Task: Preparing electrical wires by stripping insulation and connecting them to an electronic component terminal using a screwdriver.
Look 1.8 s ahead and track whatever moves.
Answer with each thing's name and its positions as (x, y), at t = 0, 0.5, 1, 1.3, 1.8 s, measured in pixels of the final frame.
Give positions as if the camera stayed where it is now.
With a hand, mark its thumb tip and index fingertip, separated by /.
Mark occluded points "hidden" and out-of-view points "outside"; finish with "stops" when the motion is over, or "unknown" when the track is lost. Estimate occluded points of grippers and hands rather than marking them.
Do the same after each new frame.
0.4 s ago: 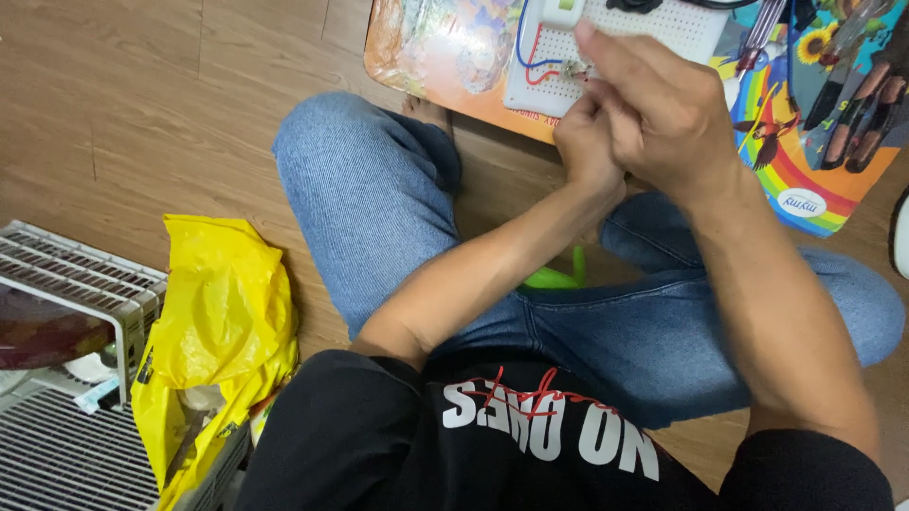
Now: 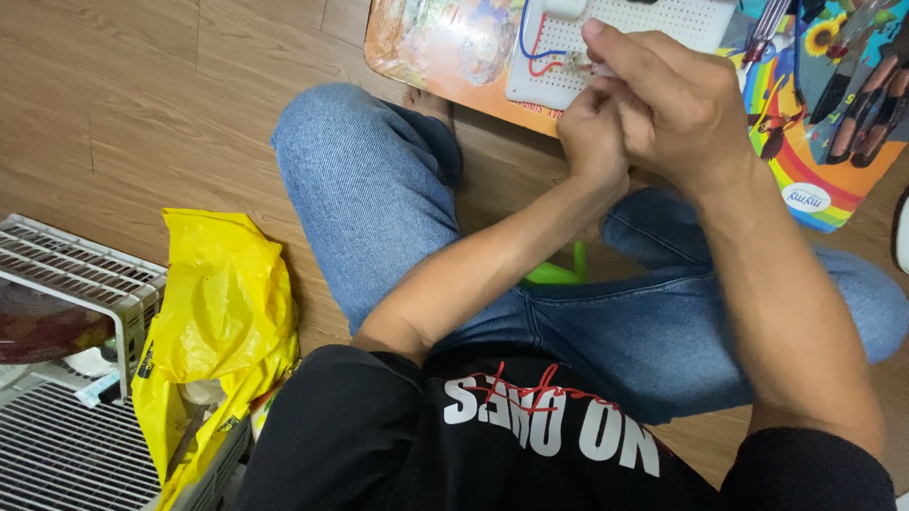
left hand: (620, 82)/(624, 104) (625, 91)/(633, 96) (624, 89)/(626, 103) (626, 73)/(632, 99) (630, 67)/(634, 73)
right hand: (610, 61)/(591, 31) (626, 56)/(598, 23) (639, 74)/(592, 45) (618, 55)/(602, 28) (630, 46)/(618, 12)

